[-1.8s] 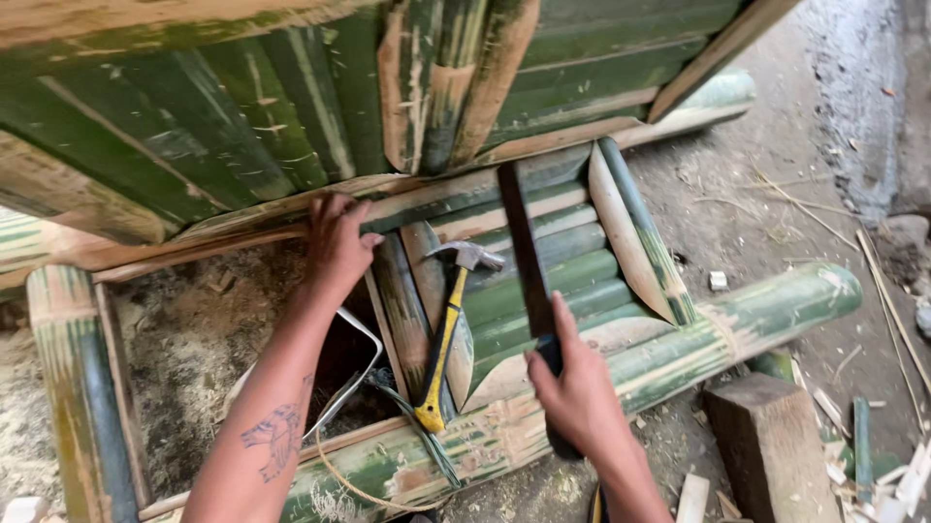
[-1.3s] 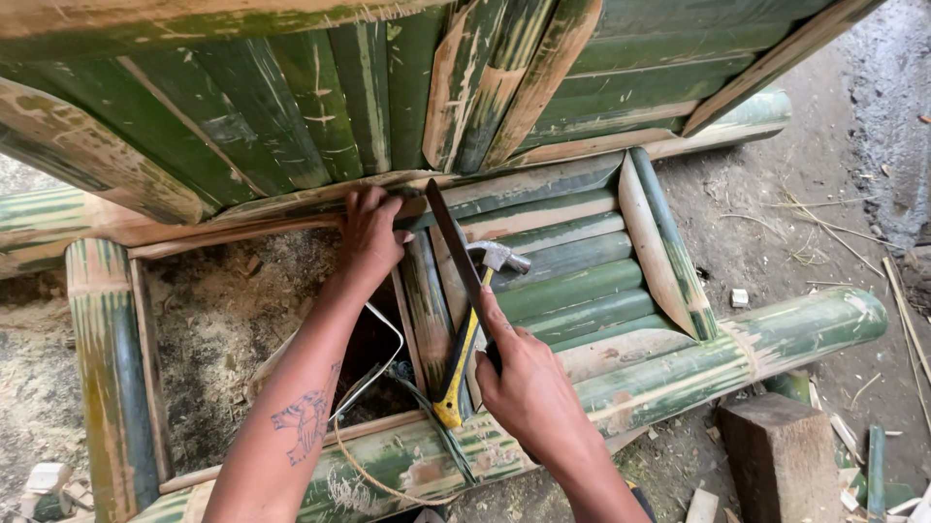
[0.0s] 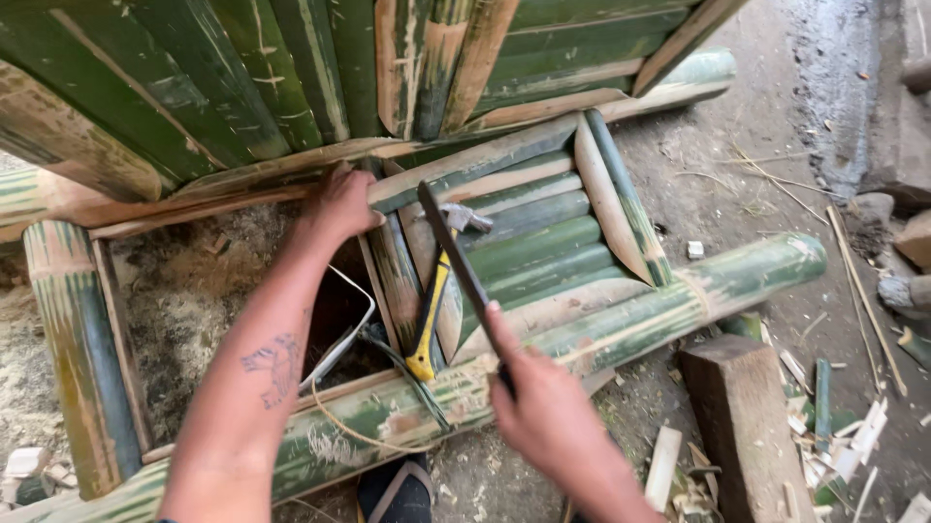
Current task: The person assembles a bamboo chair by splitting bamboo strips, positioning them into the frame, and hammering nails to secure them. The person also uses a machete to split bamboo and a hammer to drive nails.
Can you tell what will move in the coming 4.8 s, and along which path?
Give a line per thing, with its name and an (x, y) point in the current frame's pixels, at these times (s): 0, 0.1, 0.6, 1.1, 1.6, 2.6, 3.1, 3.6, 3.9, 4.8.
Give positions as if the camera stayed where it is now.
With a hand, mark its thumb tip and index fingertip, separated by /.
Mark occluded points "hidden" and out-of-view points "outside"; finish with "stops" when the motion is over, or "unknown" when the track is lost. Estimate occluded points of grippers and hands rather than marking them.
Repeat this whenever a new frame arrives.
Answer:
machete with dark handle and blue band: (471, 291) (525, 301) (767, 439) (769, 512) (780, 522) (813, 481) (770, 471) (756, 460) (888, 521) (773, 471)
green split bamboo strip: (468, 163) (475, 180) (623, 286) (709, 355) (663, 472) (689, 487) (672, 482) (658, 476) (733, 500) (672, 471)
left hand: (383, 226)/(372, 191) (394, 235)/(378, 200) (631, 368)/(620, 378) (699, 386)/(745, 365) (685, 480)/(676, 466) (685, 494)/(672, 477) (662, 497)/(646, 481) (646, 472)/(644, 464) (680, 509)/(690, 488) (658, 481)/(647, 465)
right hand: (495, 382)/(498, 299) (552, 382)/(550, 288) (745, 471)/(769, 424) outside outside (739, 516)/(754, 518) (728, 517)/(744, 512) (721, 493)/(731, 490) outside (724, 514)/(725, 516)

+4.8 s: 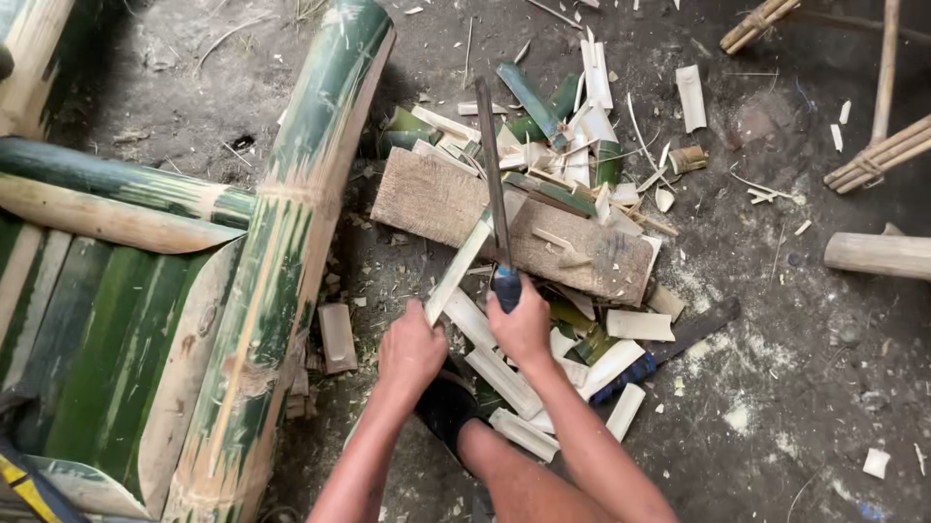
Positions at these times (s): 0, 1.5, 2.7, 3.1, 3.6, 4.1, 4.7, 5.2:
machete with dark handle and blue band: (496, 206) (513, 214) (494, 207) (492, 194) (501, 191) (504, 180) (522, 169) (499, 191)
green split bamboo strip: (441, 298) (393, 244) (408, 195) (406, 189) (400, 179) (391, 167) (388, 164) (378, 168)
left hand: (432, 323)/(421, 318) (381, 265)/(380, 264) (364, 176)/(340, 185) (365, 175)/(351, 182) (369, 166)/(347, 173) (377, 194)/(342, 167) (365, 186)/(322, 163) (365, 206)/(330, 180)
right hand: (494, 287)/(503, 283) (521, 304)/(539, 275) (511, 287)/(527, 270) (511, 278)/(527, 265) (513, 270)/(531, 260) (518, 274)/(534, 263) (527, 285)/(543, 271) (520, 284)/(536, 267)

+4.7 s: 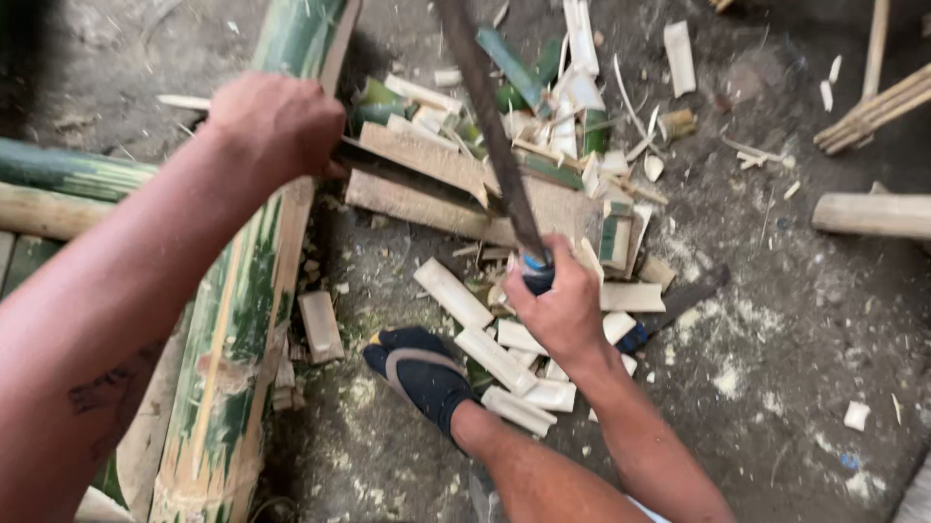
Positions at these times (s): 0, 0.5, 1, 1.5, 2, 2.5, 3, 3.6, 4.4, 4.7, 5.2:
machete with dark handle and blue band: (498, 153) (476, 178) (483, 193) (489, 188) (501, 187) (558, 244) (453, 285) (504, 288) hidden hidden hidden
green split bamboo strip: (356, 157) (345, 162) (359, 164) (350, 161) (350, 175) (351, 247) (365, 332) (295, 331) outside outside outside
left hand: (334, 183)/(285, 161) (336, 204)/(296, 179) (339, 194)/(301, 165) (339, 195)/(294, 173) (336, 202)/(295, 175) (342, 280)/(316, 294) (371, 357)/(328, 378) (285, 361)/(307, 379) outside outside outside
right hand: (512, 273)/(528, 258) (505, 273)/(520, 253) (502, 274)/(517, 258) (510, 284)/(525, 271) (515, 287)/(531, 274) (538, 302)/(544, 296) (479, 328)/(486, 309) (496, 310)/(516, 293) outside outside outside

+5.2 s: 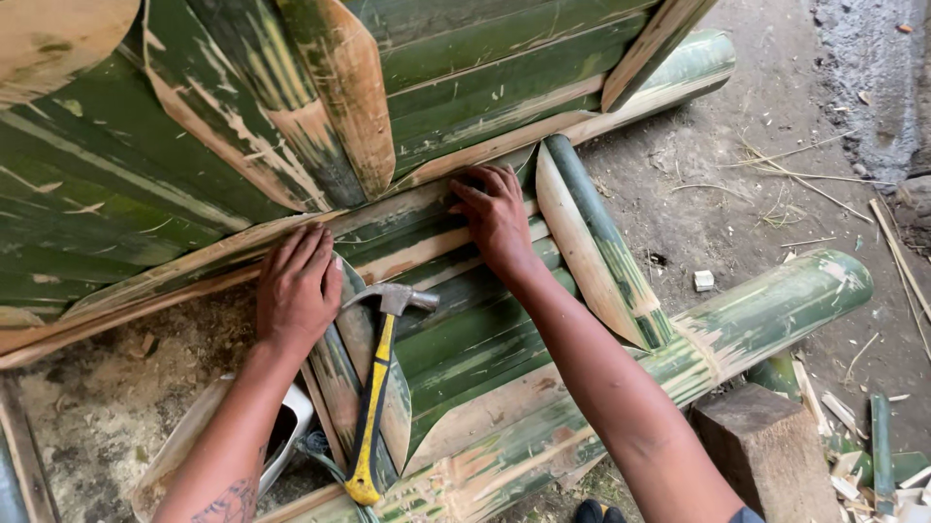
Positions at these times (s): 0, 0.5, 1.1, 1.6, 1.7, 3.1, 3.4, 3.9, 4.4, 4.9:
green split bamboo strip: (429, 196) (425, 202) (364, 233) stops
claw hammer with yellow and black handle: (377, 389) (377, 389) (343, 411) outside outside outside outside outside outside outside
left hand: (335, 257)/(329, 232) (335, 265)/(320, 231) (80, 392)/(92, 375) outside outside outside outside outside outside outside
right hand: (457, 211)/(454, 182) (453, 213)/(453, 188) (314, 429)/(329, 401) outside outside outside outside outside outside outside

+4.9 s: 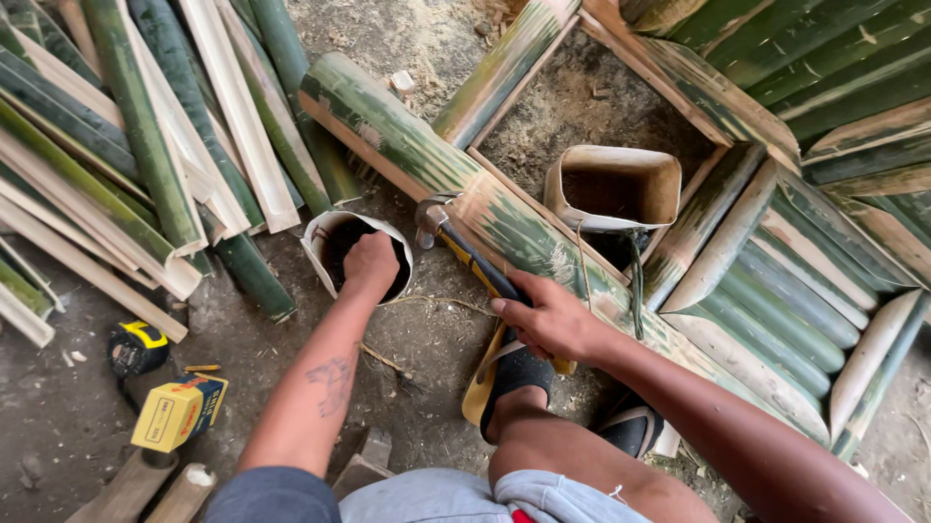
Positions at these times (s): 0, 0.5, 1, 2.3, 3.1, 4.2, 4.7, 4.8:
green split bamboo strip: (844, 235) (844, 235) (844, 235) (815, 241) (823, 241) (827, 237) (832, 237) (843, 234)
claw hammer with yellow and black handle: (495, 279) (550, 277) (842, 339) (888, 339) (924, 337) (881, 346) outside outside
small bunch of nails: (476, 246) (416, 245) (771, 234) (869, 279) hidden hidden hidden hidden
left hand: (386, 251)/(384, 250) (425, 264)/(422, 248) (773, 250)/(767, 251) (872, 284)/(865, 280) (860, 279)/(859, 278) (820, 268)/(839, 262) stops
right hand: (496, 305)/(508, 312) (555, 308)/(555, 310) (841, 370)/(811, 370) (876, 350)/(866, 355) (908, 355)/(902, 361) (866, 354)/(852, 364) outside/(920, 366) outside

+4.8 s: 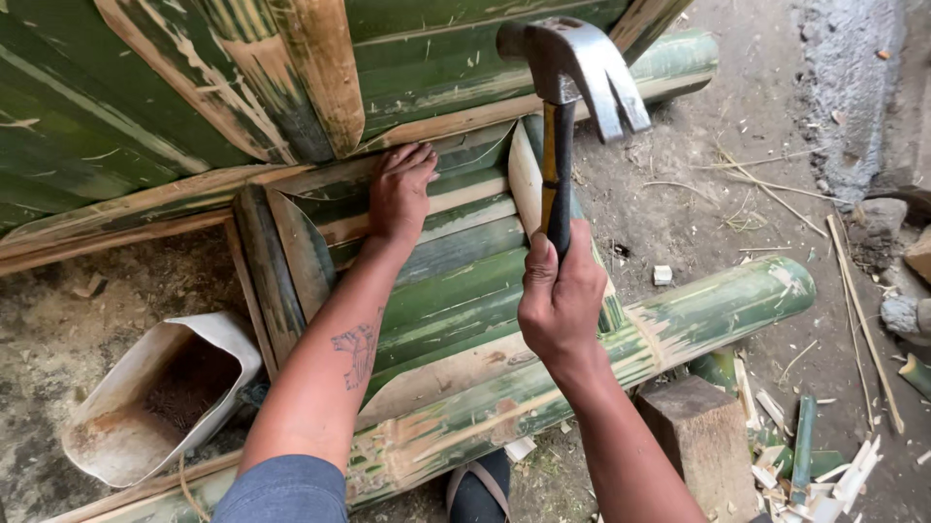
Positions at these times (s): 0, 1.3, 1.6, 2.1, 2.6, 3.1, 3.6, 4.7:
claw hammer with yellow and black handle: (557, 182) (562, 187) (535, 180) (501, 198) (541, 187) (496, 195) (181, 459) outside
left hand: (427, 177)/(432, 161) (432, 174)/(437, 160) (433, 175)/(439, 160) (432, 174)/(439, 159) (431, 172)/(438, 160) (428, 174)/(435, 159) (28, 465)/(60, 443) outside
right hand: (539, 247)/(540, 250) (530, 231)/(529, 234) (519, 228)/(520, 233) (513, 233)/(519, 230) (524, 229)/(525, 234) (498, 227)/(508, 241) (222, 492)/(269, 494) outside

